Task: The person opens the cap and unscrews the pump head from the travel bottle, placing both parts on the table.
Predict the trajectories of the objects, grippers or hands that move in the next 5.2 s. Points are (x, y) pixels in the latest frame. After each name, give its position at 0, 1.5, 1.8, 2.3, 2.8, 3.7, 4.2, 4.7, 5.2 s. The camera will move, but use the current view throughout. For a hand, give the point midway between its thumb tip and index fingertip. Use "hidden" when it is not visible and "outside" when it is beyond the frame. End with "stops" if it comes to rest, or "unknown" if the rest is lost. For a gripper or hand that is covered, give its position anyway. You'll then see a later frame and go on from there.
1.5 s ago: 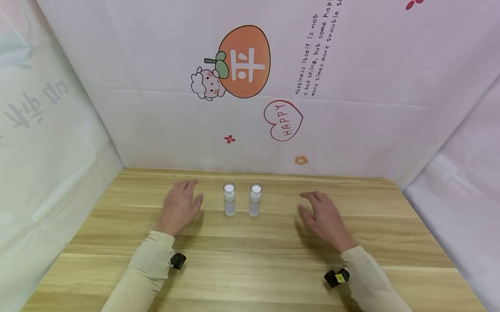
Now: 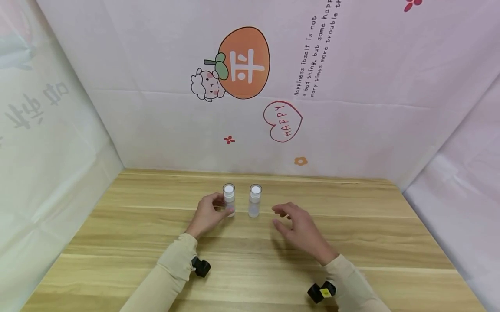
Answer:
clear travel bottle body: (230, 207) (242, 217) stops
white pump head: (229, 195) (257, 216) (260, 218) stops
clear plastic cap: (228, 189) (263, 216) (266, 218) stops
left hand: (236, 204) (250, 219) (251, 219) (253, 220) stops
right hand: (277, 216) (266, 218) (266, 220) (268, 218) stops

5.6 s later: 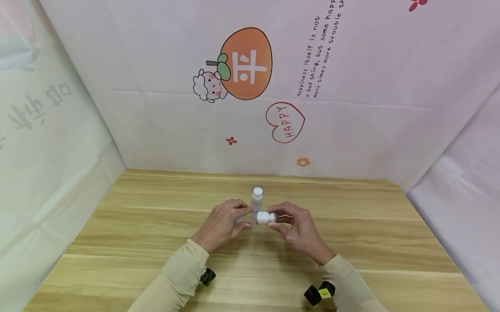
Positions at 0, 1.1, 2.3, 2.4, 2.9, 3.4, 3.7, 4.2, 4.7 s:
clear plastic cap: (272, 218) (273, 216) (281, 212) (283, 211) (305, 206) (315, 205) (320, 205) stops
right hand: (272, 219) (274, 219) (283, 213) (285, 211) (299, 204) (309, 201) (313, 200) (320, 199) (324, 200)

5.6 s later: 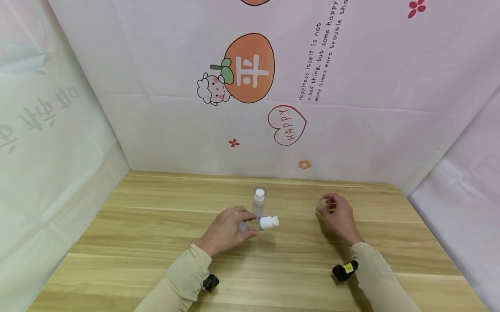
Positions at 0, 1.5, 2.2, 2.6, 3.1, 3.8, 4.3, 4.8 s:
right hand: (326, 202) (328, 201) (306, 208) (291, 218) (281, 221) (275, 223) stops

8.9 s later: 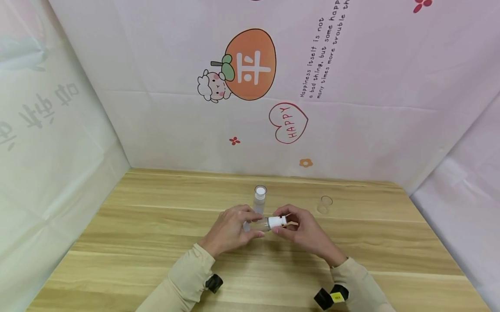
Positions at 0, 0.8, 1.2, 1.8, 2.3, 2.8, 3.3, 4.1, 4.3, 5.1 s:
white pump head: (277, 222) (278, 223) (279, 223) (279, 223) (279, 224) (277, 223) (279, 223) (281, 223) (283, 223) (287, 221)
right hand: (278, 224) (279, 225) (279, 226) (279, 223) (280, 228) (280, 228) (278, 227) (281, 225) (283, 224) (287, 219)

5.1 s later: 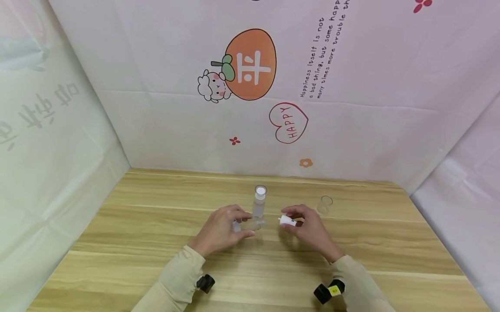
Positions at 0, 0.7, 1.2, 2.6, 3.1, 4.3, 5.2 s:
clear travel bottle body: (248, 224) (241, 222) (237, 221) (226, 212) (215, 204) (193, 199) (186, 196)
white pump head: (287, 221) (280, 219) stops
left hand: (258, 227) (250, 224) (247, 222) (236, 213) (223, 205) (198, 194) (190, 192)

